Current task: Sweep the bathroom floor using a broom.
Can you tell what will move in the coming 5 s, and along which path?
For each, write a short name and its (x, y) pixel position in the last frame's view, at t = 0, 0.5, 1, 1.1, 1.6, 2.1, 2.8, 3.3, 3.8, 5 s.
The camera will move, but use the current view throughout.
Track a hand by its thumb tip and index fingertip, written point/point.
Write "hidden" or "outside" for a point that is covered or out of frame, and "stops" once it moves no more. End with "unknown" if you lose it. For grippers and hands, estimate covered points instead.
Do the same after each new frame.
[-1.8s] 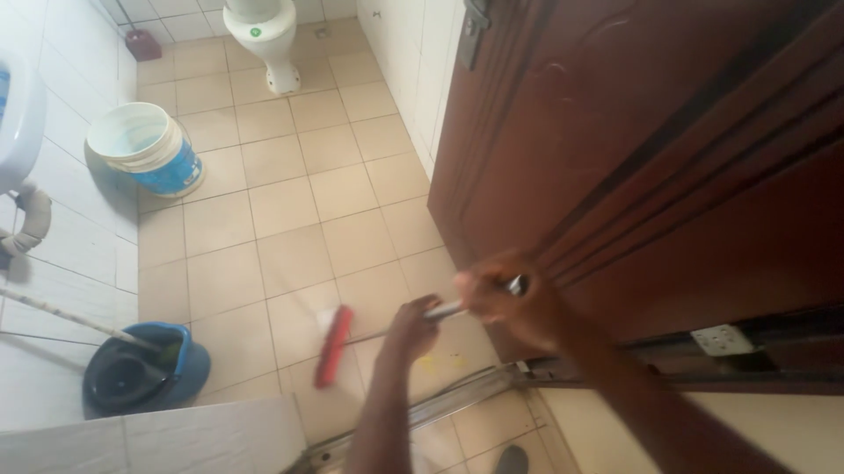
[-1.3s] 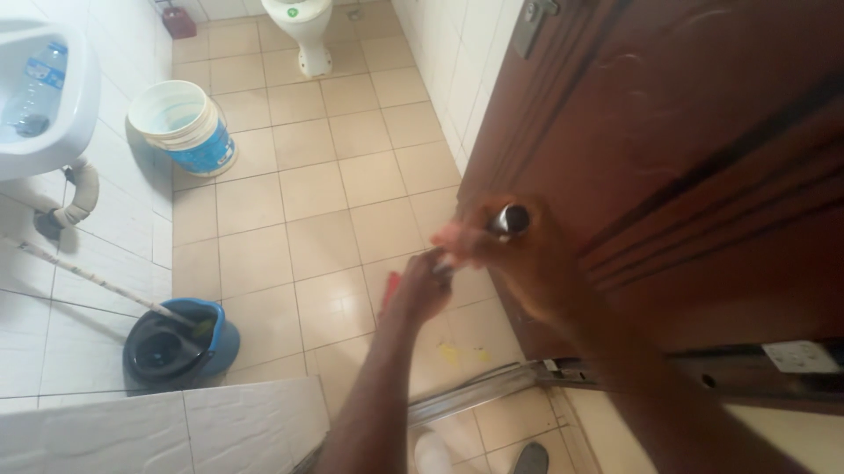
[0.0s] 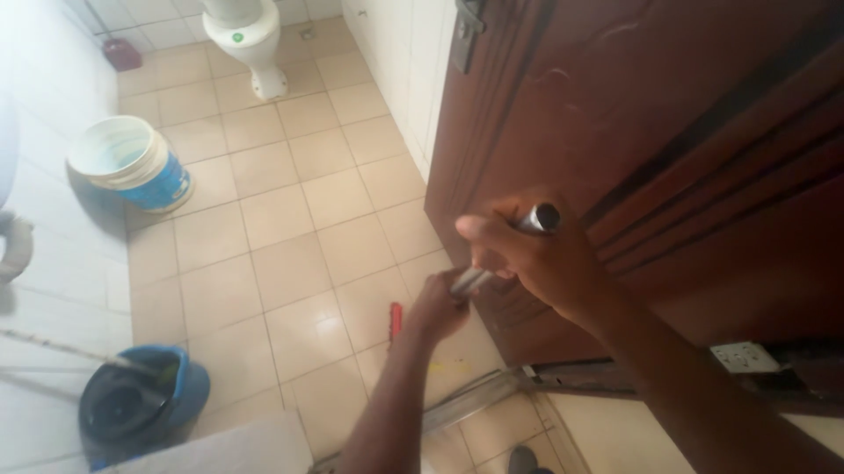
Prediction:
red broom with metal handle: (462, 284) (491, 312) (611, 306) (617, 310) (570, 311) (600, 336) (527, 372) (607, 433) (659, 441) (573, 337)
left hand: (466, 293)/(477, 277) (475, 313)/(484, 308) (585, 307)/(590, 285) (592, 305)/(594, 285) (552, 313)/(552, 302) (583, 340)/(592, 334) (509, 364)/(527, 356) (572, 405)/(580, 391) (619, 408)/(624, 385) (556, 323)/(558, 316)
right hand: (467, 225)/(499, 261) (536, 271)/(555, 302) (670, 277)/(704, 308) (670, 292)/(714, 316) (644, 268)/(666, 314) (673, 282)/(683, 336) (598, 349)/(621, 405) (705, 439)/outside (783, 465)/outside (638, 328)/(681, 363)

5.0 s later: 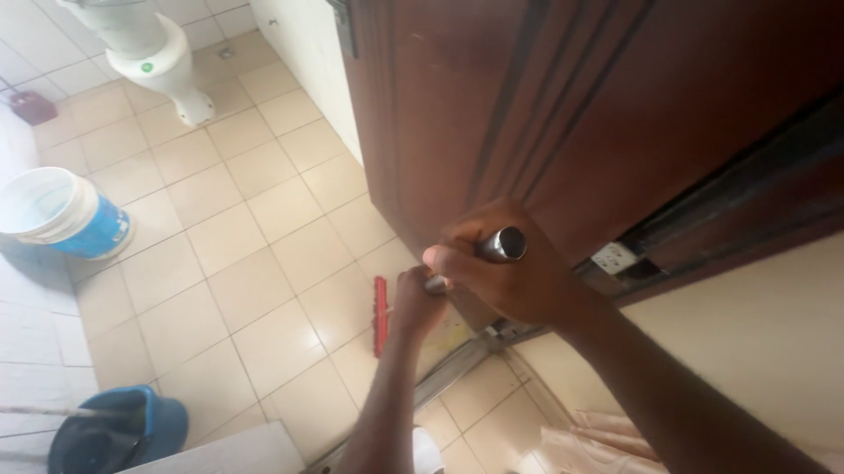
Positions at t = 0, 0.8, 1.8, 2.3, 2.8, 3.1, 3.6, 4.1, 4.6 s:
red broom with metal handle: (434, 284) (444, 263) (417, 274) (378, 252) (264, 327) (286, 305) (287, 221) (206, 319) (206, 287)
left hand: (446, 279)/(449, 273) (456, 266)/(462, 254) (421, 284)/(429, 274) (396, 260)/(400, 246) (278, 314)/(279, 323) (301, 303)/(304, 296) (321, 236)/(328, 214) (225, 312)/(228, 318) (224, 289)/(228, 285)
right hand: (432, 255)/(478, 280) (425, 238)/(464, 253) (426, 240)/(438, 264) (345, 205)/(377, 236) (276, 306)/(282, 325) (292, 270)/(297, 284) (213, 162)/(249, 193) (197, 303)/(212, 320) (186, 246)/(206, 268)

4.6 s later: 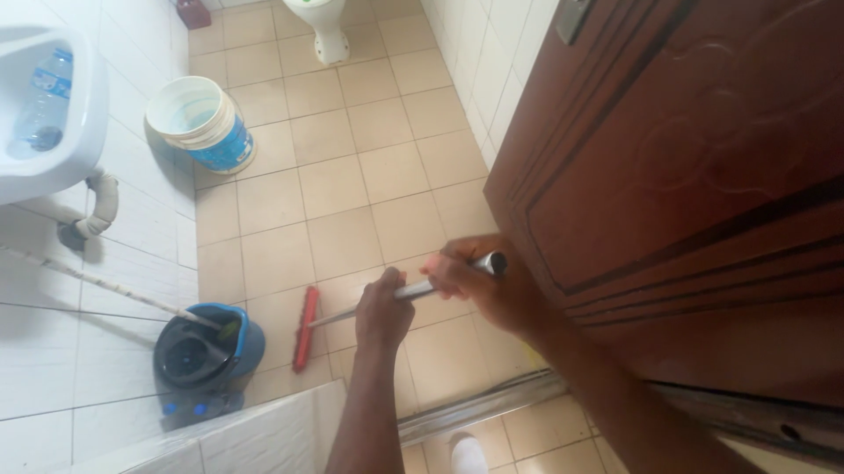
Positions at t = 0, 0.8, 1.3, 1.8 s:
red broom with metal handle: (406, 292) (408, 312) (505, 304) (657, 292)
left hand: (399, 285)/(402, 281) (398, 301)/(400, 303) (483, 299)/(491, 291) (646, 298)/(646, 277)
right hand: (434, 265)/(446, 295) (443, 288)/(447, 313) (550, 274)/(564, 302) (740, 237)/(755, 289)

